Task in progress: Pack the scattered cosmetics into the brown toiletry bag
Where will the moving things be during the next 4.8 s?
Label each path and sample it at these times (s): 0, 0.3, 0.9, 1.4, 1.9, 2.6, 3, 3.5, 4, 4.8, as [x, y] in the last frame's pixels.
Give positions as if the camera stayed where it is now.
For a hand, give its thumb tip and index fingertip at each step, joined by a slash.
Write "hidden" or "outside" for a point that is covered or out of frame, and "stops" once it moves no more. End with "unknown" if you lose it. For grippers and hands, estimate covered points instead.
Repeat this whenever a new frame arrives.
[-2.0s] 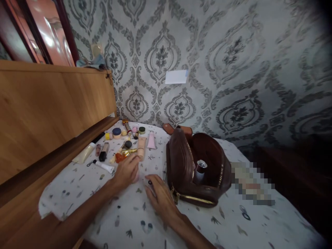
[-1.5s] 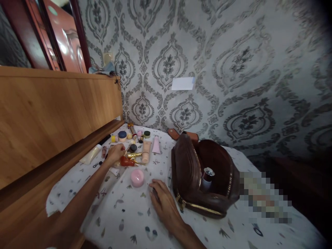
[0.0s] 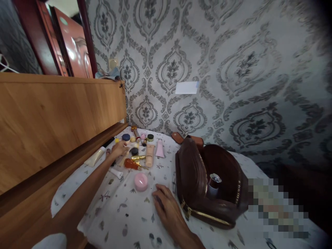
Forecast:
black tube with silver cap: [109, 142] [111, 142] [114, 140] [126, 137] [157, 164] [158, 172] [160, 174] [156, 163] [219, 146] [223, 157]
left hand: [128, 145]/[126, 145] [117, 141]/[114, 140] [115, 143]/[112, 142] [129, 139]/[128, 142] [159, 172]/[159, 166] [160, 176]/[160, 169] [163, 176]/[161, 172] [152, 150]/[148, 150] [208, 135]/[205, 134] [220, 151]/[220, 147]
right hand: [157, 198]/[152, 197] [157, 198]/[152, 196] [158, 198]/[151, 195] [159, 196]/[152, 193] [165, 189]/[159, 185] [165, 187]/[161, 197] [164, 189]/[159, 196] [164, 191]/[158, 184] [162, 193]/[156, 188] [161, 193]/[155, 190]

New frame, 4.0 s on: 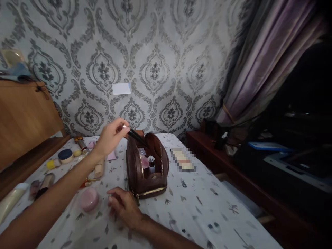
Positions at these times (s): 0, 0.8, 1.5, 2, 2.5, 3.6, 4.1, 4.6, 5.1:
black tube with silver cap: [136, 136] [151, 141] [153, 142] stops
left hand: [129, 128]/[129, 128] [149, 137]/[149, 134] [153, 139]/[152, 140] [152, 140]/[153, 138] [151, 139]/[151, 140] [151, 141]/[152, 139] [151, 141]/[151, 139] [149, 132]/[149, 132] [93, 152]/[96, 152]
right hand: [108, 197]/[104, 195] [108, 198]/[104, 197] [106, 199]/[104, 200] [106, 198]/[105, 202] [105, 199]/[105, 204] [106, 199]/[107, 206] [106, 199]/[107, 205] [106, 199]/[105, 205] [106, 197]/[103, 201]

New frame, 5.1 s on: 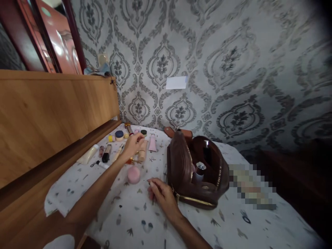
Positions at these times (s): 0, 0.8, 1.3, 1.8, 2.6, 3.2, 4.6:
slim beige tube with silver cap: [118, 152] [122, 148] [127, 148] [133, 148] [145, 154] [146, 158] [145, 157]
left hand: [143, 139]/[145, 139] [124, 147]/[121, 150] unknown
right hand: [150, 182]/[145, 184] [151, 185]/[147, 188] [148, 184]/[147, 191] [151, 167]/[146, 171] [152, 169]/[151, 172] [151, 167]/[153, 169] [155, 165]/[154, 169]

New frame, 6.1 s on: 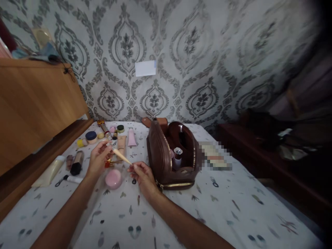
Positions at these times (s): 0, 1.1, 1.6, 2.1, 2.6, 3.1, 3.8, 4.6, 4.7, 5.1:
slim beige tube with silver cap: [120, 155] [174, 128] [185, 135] [183, 142] [183, 143] [183, 142] stops
left hand: [112, 145]/[111, 142] [171, 114]/[166, 110] [185, 126]/[184, 122] [183, 139]/[185, 134] [183, 139]/[184, 136] [183, 138]/[185, 133] [177, 137]/[182, 130] [177, 138]/[182, 129] [177, 138]/[182, 129] [180, 127]/[184, 123]

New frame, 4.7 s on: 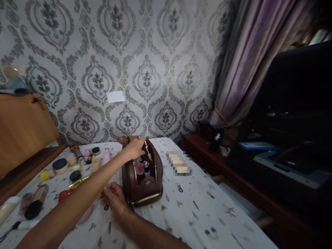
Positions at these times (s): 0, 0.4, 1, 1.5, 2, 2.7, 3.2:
left hand: [142, 152]/[146, 144] [142, 143]/[144, 139] [85, 165]/[89, 162] [50, 184]/[56, 181] [71, 183]/[75, 184] [70, 183]/[75, 185] [81, 160]/[81, 158]

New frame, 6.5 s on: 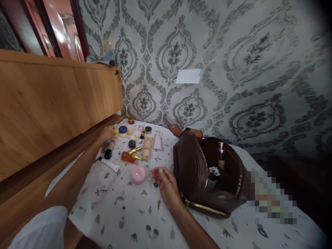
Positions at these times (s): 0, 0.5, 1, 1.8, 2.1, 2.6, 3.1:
slim white tube: [110, 165] [110, 165] [111, 167] [143, 165] [146, 168] [148, 168] [150, 167]
left hand: [116, 134]/[115, 130] [112, 135]/[113, 133] [100, 165]/[107, 165] [140, 169]/[137, 168] [144, 170]/[143, 168] [140, 164]/[139, 162] [142, 159]/[138, 157]
right hand: [159, 169]/[156, 171] [158, 169]/[155, 171] [158, 169]/[155, 171] [153, 172]/[151, 173] [157, 170]/[153, 175] [159, 172]/[154, 173] [161, 172]/[155, 172]

